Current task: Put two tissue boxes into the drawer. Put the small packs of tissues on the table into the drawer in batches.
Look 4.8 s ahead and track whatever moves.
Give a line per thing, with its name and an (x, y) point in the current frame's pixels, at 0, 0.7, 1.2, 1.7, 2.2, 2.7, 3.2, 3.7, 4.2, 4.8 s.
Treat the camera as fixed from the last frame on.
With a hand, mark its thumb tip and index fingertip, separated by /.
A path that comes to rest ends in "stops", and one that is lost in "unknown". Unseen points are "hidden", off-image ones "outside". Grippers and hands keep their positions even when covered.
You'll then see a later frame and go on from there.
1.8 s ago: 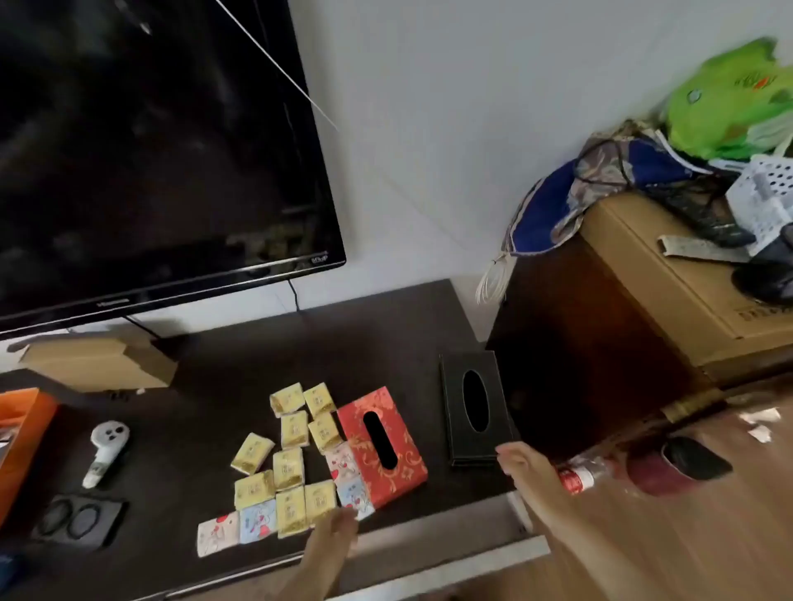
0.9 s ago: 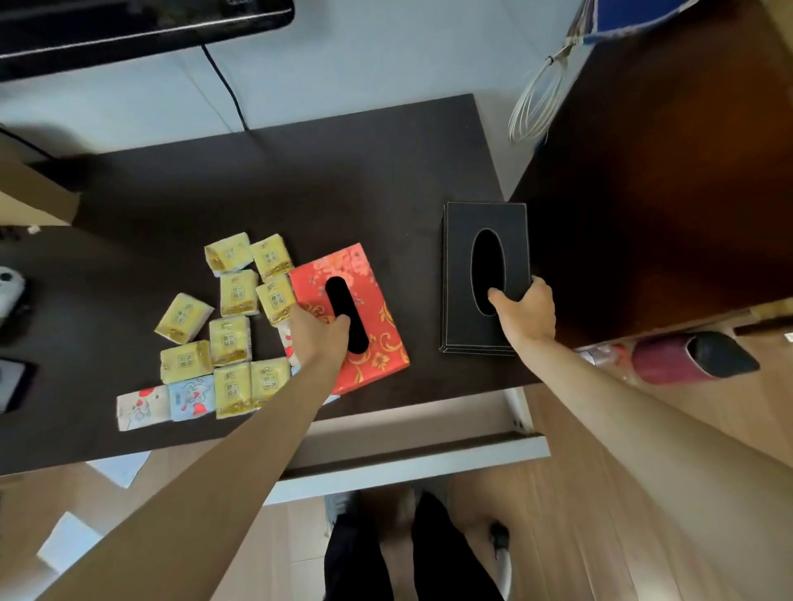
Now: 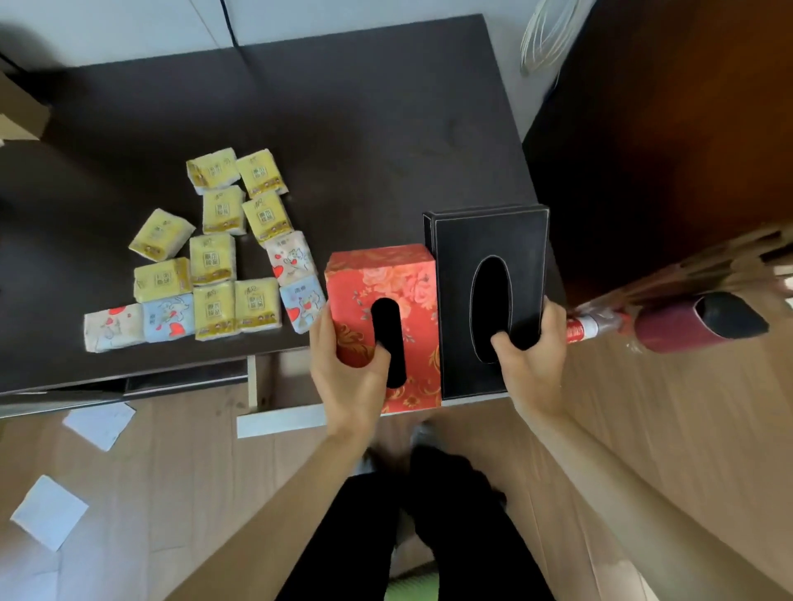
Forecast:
red floral tissue box: (387, 332) (399, 528) (404, 588) (407, 541) (413, 546) (431, 529) (431, 549) (376, 586) stops
black leather tissue box: (489, 304) (490, 471) (497, 536) (489, 523) (504, 471) (505, 476) (506, 502) (450, 549) stops
yellow tissue pack: (258, 304) (258, 304) (258, 304) (258, 304) (258, 304) (258, 304) (258, 304) (258, 304) (258, 304) (257, 323)
left hand: (384, 335)/(349, 305) (389, 454)/(360, 414) (389, 488)/(355, 469) (394, 448)/(360, 412) (417, 452)/(421, 418) (431, 420)/(428, 408) (434, 426)/(426, 403) (359, 399)/(366, 384) (236, 341)/(225, 308) (237, 343)/(232, 312)
right hand: (494, 333)/(516, 309) (505, 439)/(540, 393) (505, 478)/(535, 457) (493, 445)/(501, 399) (500, 387)/(481, 341) (498, 390)/(479, 345) (486, 393)/(482, 354) (426, 373)/(415, 364) (263, 344)/(251, 287) (254, 353)/(240, 300)

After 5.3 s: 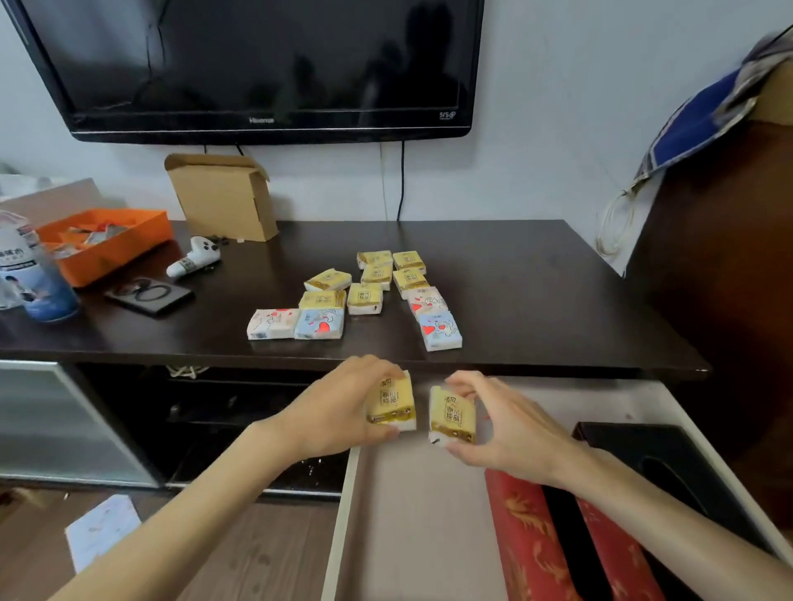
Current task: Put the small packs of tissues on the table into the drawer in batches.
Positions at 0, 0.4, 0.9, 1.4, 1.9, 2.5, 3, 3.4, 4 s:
yellow tissue pack: (393, 401) (419, 457) stops
yellow tissue pack: (452, 415) (454, 457) (453, 464) stops
blue cartoon tissue pack: (320, 323) (320, 323) (320, 323) (320, 323) (320, 323) (381, 342) (386, 346) (403, 446) (419, 528)
blue cartoon tissue pack: (439, 331) (439, 331) (439, 331) (439, 331) (439, 331) (442, 338) (440, 344) (449, 388) (460, 530)
left hand: (398, 430)/(405, 376) (422, 484)/(428, 426) (422, 489)/(420, 436) (432, 492)/(427, 430) (353, 342)/(352, 317) (389, 359)/(386, 340) (389, 366)/(388, 346) (410, 484)/(398, 447) (418, 560)/(415, 525)
right hand: (442, 449)/(445, 380) (459, 489)/(451, 429) (470, 494)/(468, 455) (457, 499)/(464, 451) (449, 363)/(442, 342) (441, 354)/(444, 342) (438, 365)/(440, 344) (445, 416)/(439, 361) (470, 556)/(446, 493)

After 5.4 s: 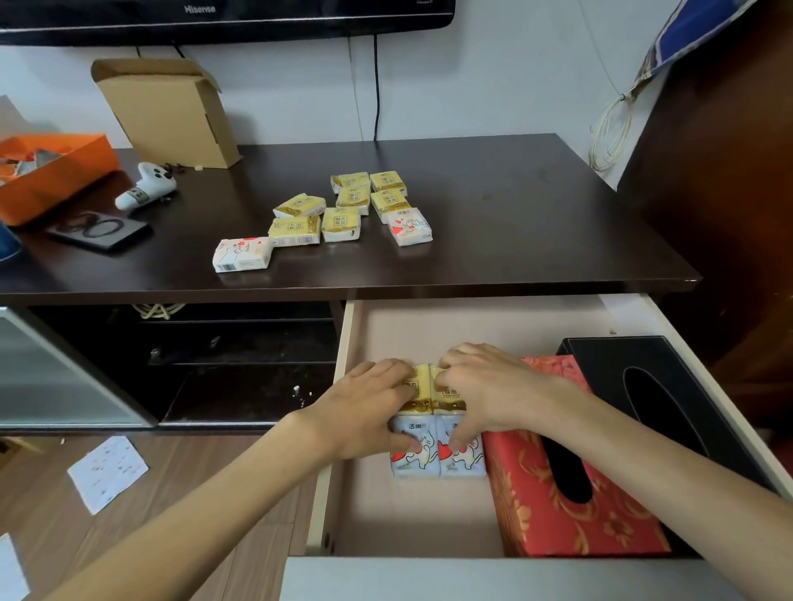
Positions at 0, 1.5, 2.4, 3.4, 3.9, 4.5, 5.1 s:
yellow tissue pack: (295, 230) (333, 253) (397, 463) (415, 506) (413, 516) stops
yellow tissue pack: (341, 223) (373, 250) (444, 456) (451, 499) (460, 496) stops
left hand: (424, 441)/(419, 391) (349, 268)/(340, 237) (411, 495)/(399, 458) (432, 547)/(423, 494) (420, 502)/(430, 448) (421, 496)/(428, 417) (423, 472)/(423, 391)
right hand: (443, 446)/(454, 397) (374, 270)/(363, 227) (449, 497)/(440, 448) (451, 534)/(457, 489) (442, 489)/(437, 423) (438, 452)/(456, 432) (463, 395)/(464, 403)

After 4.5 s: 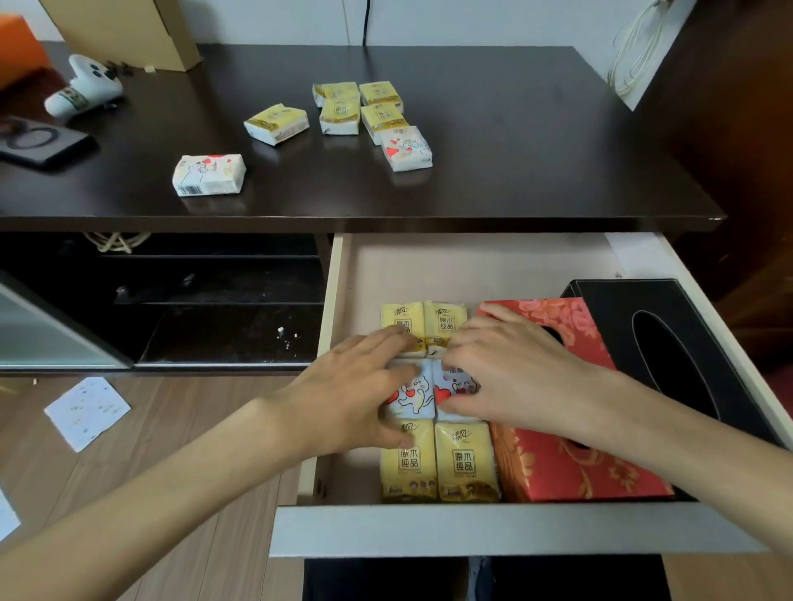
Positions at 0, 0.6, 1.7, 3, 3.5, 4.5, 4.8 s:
yellow tissue pack: (339, 115) (339, 115) (340, 112) (365, 197) (401, 312) (406, 318) (406, 318)
yellow tissue pack: (384, 119) (384, 119) (379, 111) (453, 185) (451, 295) (450, 315) (450, 315)
left hand: (418, 440)/(425, 361) (419, 417)/(420, 334) (327, 124)/(326, 98) (376, 224)/(364, 202) (406, 341)/(402, 306) (360, 184)/(362, 174) (297, 115)/(289, 103)
right hand: (436, 398)/(455, 376) (462, 338)/(463, 347) (367, 118)/(385, 90) (444, 206)/(449, 164) (444, 328)/(442, 278) (429, 181)/(430, 178) (381, 95)/(381, 88)

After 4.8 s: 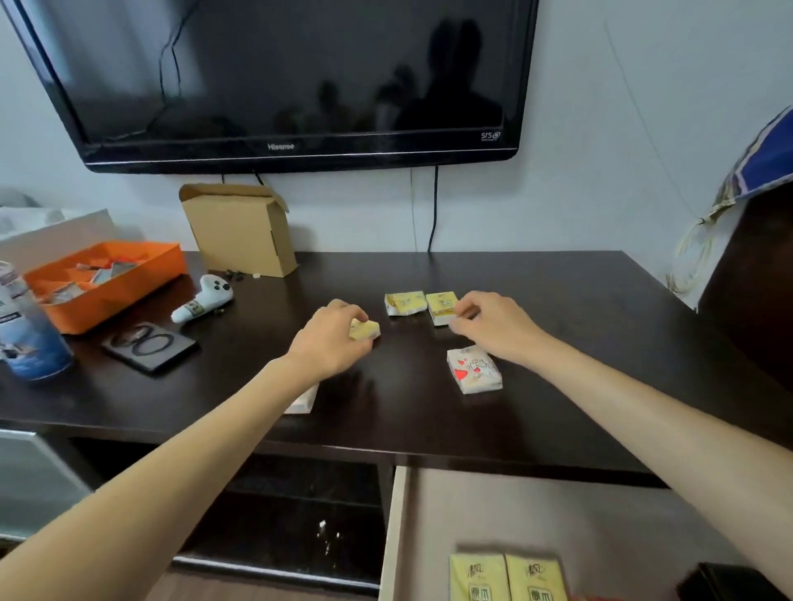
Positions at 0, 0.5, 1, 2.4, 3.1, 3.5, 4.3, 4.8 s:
yellow tissue pack: (362, 330) (372, 343) (408, 371) outside outside stops
yellow tissue pack: (442, 307) (438, 302) (493, 337) outside outside stops
white cartoon tissue pack: (301, 399) (301, 399) (301, 399) (301, 399) (301, 399) (299, 392) (406, 447) outside
white cartoon tissue pack: (473, 369) (473, 369) (473, 369) (473, 369) (473, 369) (473, 370) (501, 443) outside
left hand: (372, 339)/(365, 324) (381, 363)/(376, 341) (418, 398)/(409, 345) outside outside (309, 398)/(289, 375) (420, 484)/(418, 445) outside
right hand: (450, 322)/(450, 313) (437, 316)/(444, 298) (494, 357)/(499, 328) outside outside (480, 396)/(480, 358) (506, 489)/(497, 436) outside

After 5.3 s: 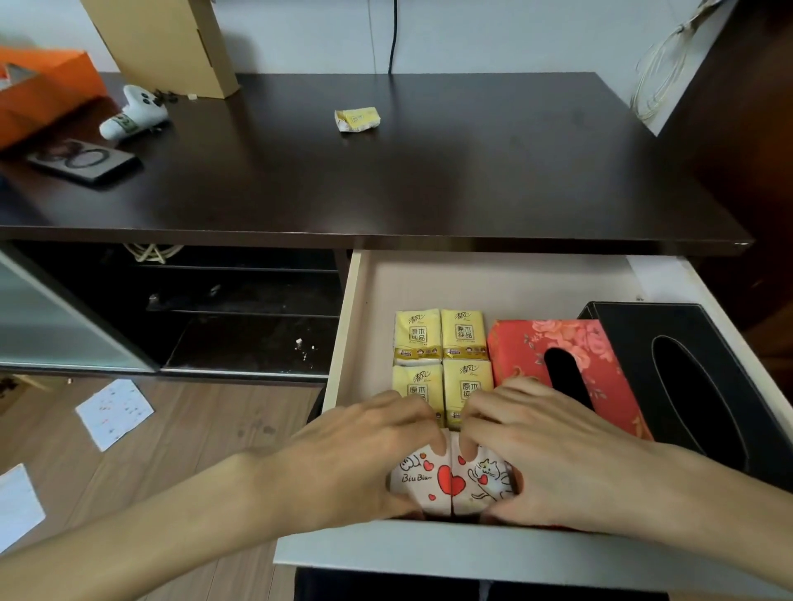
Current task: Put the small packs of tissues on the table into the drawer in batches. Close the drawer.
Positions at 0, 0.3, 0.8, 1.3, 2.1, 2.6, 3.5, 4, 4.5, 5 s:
drawer with silver front edge: (545, 403) (545, 403) (545, 403) (545, 403) (545, 403) (545, 403) (539, 410) (542, 389) (533, 302) (509, 278)
white cartoon tissue pack: (423, 476) (423, 478) (417, 459) stops
yellow tissue pack: (357, 119) (357, 119) (357, 119) (352, 113) (427, 175) (443, 301) (477, 476) stops
left hand: (430, 504)/(444, 445) (430, 503)/(442, 444) (404, 354)/(404, 342) (321, 141)/(317, 126) (419, 201)/(413, 198) (377, 340)/(390, 323) (413, 538)/(393, 497) (432, 529)/(388, 469) (421, 337)/(391, 300) (414, 348)/(380, 288)
right hand: (481, 522)/(482, 466) (463, 504)/(466, 458) (441, 256)/(441, 262) (362, 121)/(362, 98) (423, 202)/(431, 189) (443, 324)/(452, 301) (504, 511)/(485, 474) (561, 536)/(580, 406) (547, 342)/(578, 296) (580, 326)/(654, 296)

